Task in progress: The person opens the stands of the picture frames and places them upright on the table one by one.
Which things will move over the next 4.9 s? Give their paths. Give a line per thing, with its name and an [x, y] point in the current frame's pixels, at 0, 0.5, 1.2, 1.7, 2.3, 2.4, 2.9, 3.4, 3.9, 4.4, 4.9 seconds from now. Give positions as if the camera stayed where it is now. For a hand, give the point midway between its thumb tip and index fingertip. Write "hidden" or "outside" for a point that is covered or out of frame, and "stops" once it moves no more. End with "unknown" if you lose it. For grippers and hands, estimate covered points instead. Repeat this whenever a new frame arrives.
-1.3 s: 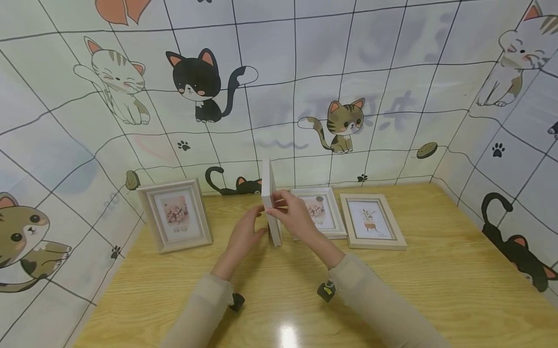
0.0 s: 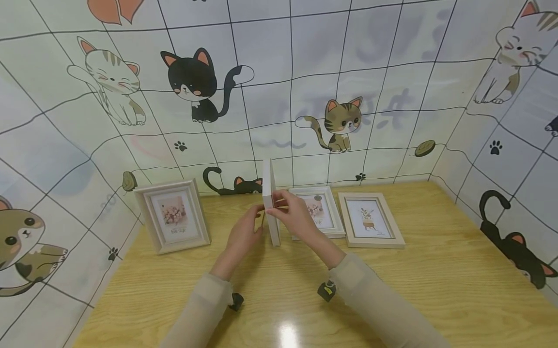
left hand: [266, 216] [261, 216] [258, 215] [257, 214] [257, 214] [257, 215] [259, 221] [271, 227] [273, 226] stops
right hand: [271, 203] [269, 204] [269, 204] [269, 204] [269, 204] [269, 204] [269, 204] [269, 204] [268, 204] [268, 204] [284, 187]

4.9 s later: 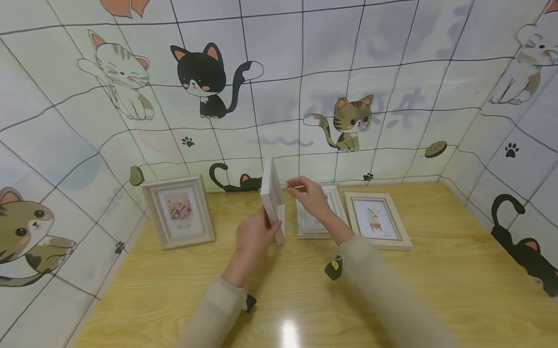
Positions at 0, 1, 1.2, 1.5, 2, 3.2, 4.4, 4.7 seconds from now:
white picture frame with potted plant print: [273, 199] [273, 198] [273, 198] [273, 199] [267, 191] [249, 191] [245, 195] [244, 196]
left hand: [278, 221] [279, 220] [279, 220] [277, 219] [255, 206] [228, 196] [228, 203] [228, 204]
right hand: [291, 186] [283, 183] [283, 183] [284, 182] [289, 178] [278, 190] [273, 195] [273, 197]

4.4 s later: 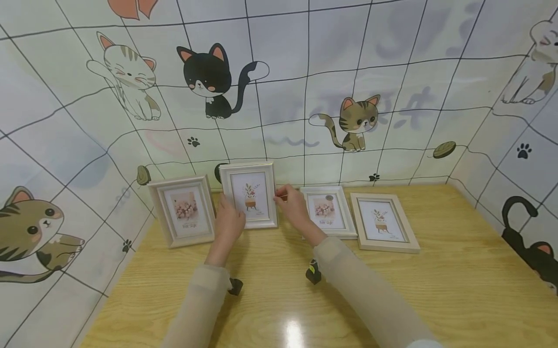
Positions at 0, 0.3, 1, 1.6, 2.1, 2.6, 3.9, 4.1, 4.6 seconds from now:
left hand: [233, 203] [233, 204] [235, 204] [237, 204] [244, 194] [256, 187] [293, 197] [297, 200] [304, 207]
right hand: [278, 196] [278, 197] [278, 197] [282, 194] [287, 190] [297, 186] [331, 187] [335, 188] [344, 194]

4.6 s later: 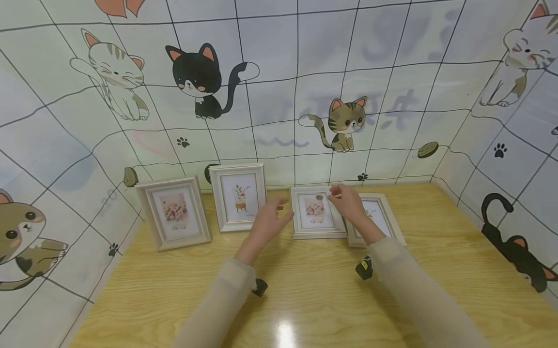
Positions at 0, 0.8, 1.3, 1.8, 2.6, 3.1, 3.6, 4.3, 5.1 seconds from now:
white picture frame with pink flower print: [316, 212] [316, 212] [316, 211] [316, 211] [316, 211] [316, 211] [316, 210] [314, 200] [312, 195]
left hand: [294, 206] [299, 220] [299, 224] [300, 229] [300, 230] [300, 231] [301, 230] [298, 217] [295, 215]
right hand: [334, 193] [339, 210] [343, 211] [343, 212] [345, 211] [346, 212] [346, 212] [342, 202] [340, 194]

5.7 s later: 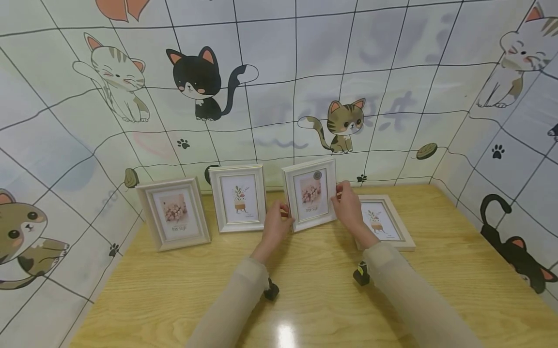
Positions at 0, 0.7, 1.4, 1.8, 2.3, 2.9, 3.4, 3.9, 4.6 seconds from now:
right hand: [339, 192] [337, 190] [336, 190] [340, 186] [343, 182] [338, 184] [328, 189] [320, 190] [309, 192]

